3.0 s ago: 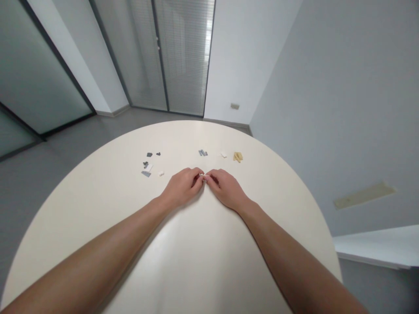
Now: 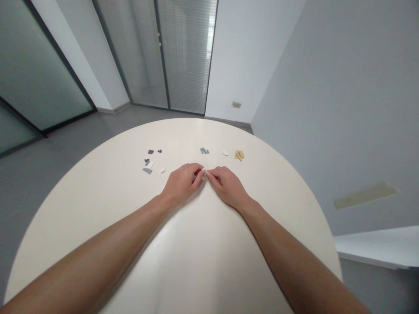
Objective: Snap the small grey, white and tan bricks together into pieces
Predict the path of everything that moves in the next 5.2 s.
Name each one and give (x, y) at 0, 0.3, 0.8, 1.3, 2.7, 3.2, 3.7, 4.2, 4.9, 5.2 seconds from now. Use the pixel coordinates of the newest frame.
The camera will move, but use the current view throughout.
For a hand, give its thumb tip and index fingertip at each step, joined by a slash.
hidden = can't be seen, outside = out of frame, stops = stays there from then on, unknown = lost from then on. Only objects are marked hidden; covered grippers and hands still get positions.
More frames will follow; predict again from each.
thin white brick piece: (205, 172) (205, 171) (208, 168) (208, 170) (223, 159) hidden hidden hidden (223, 157) (223, 157)
right hand: (207, 174)/(205, 181) (207, 175)/(206, 176) (210, 171)/(207, 169) (210, 173)/(207, 168) (223, 160)/(221, 160) (226, 150)/(225, 152) (219, 152)/(222, 154) (217, 153)/(214, 152) (231, 173)/(247, 160) (229, 176)/(237, 164)

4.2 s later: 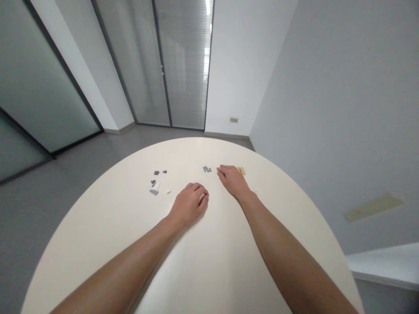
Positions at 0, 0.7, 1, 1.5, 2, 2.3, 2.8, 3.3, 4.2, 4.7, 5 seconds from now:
wide white brick piece: (157, 186) (157, 186) (157, 186) (157, 186) (157, 186) (157, 186) (182, 190) (209, 194) (209, 194) (209, 192) (212, 191)
left hand: (205, 196)/(209, 198) (206, 196)/(208, 198) (206, 196)/(208, 198) (206, 195)/(208, 198) (206, 195)/(208, 197) (203, 193)/(205, 194) (188, 191)/(178, 187) (204, 205)/(213, 190) (202, 196)/(205, 195) (208, 197)/(210, 192) (207, 195)/(210, 191)
right hand: (219, 172)/(216, 170) (233, 191)/(248, 178) (232, 195)/(239, 182) (236, 179)/(231, 175) (224, 175)/(221, 174) (222, 179)/(218, 175) (222, 191)/(218, 189) (214, 198)/(211, 193) (214, 197)/(211, 198) (215, 193)/(212, 191) (214, 193)/(211, 189)

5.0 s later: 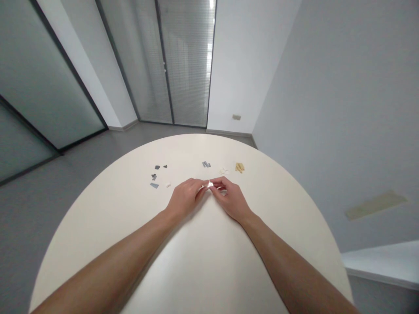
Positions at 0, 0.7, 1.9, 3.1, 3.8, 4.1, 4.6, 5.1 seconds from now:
right hand: (211, 187)/(209, 183) (212, 186)/(210, 182) (211, 187)/(209, 183) (211, 187)/(209, 186) (210, 187)/(209, 188) (210, 186)/(211, 195) (211, 187)/(208, 187) (212, 187)/(209, 187)

